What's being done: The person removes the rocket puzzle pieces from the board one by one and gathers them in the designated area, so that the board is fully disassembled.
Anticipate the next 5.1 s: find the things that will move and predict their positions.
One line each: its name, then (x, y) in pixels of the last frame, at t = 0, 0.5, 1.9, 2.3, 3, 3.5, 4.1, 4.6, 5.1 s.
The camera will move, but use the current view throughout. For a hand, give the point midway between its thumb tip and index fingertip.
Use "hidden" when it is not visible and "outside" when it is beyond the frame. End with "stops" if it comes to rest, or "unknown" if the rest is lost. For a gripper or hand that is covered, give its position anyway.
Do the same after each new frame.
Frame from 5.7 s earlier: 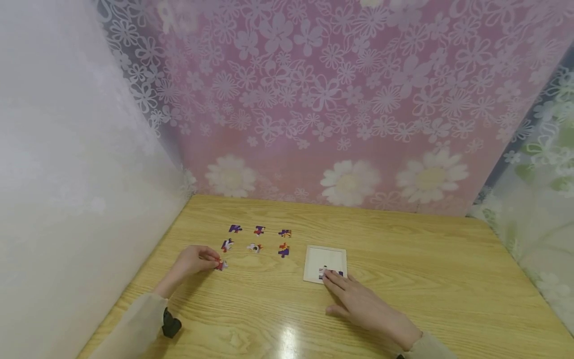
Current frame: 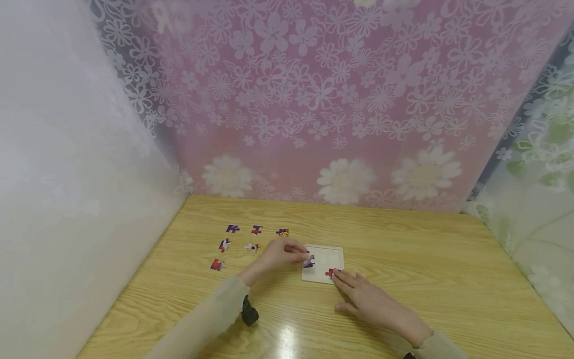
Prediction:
purple and white puzzle piece: (309, 261) (291, 260) (253, 259) (249, 264) stops
left hand: (314, 254) (295, 253) (257, 252) (257, 257) (257, 261) (262, 241) (290, 240) (318, 245) (335, 259)

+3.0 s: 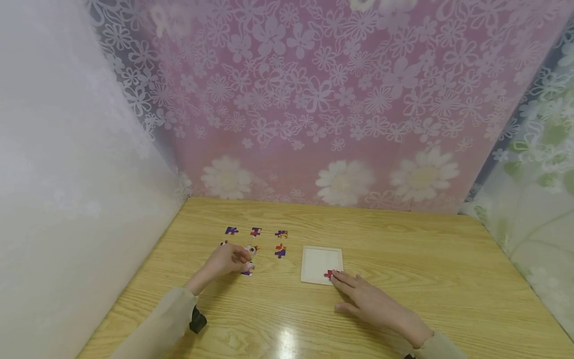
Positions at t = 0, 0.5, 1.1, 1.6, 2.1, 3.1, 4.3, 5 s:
red and blue puzzle piece: (330, 274) (330, 274) (330, 274) (330, 274) (330, 274) (333, 276) (321, 265) (300, 261)
left hand: (256, 263) (260, 243) (289, 241) (316, 246) (334, 260) (339, 264) (325, 260) (303, 256)

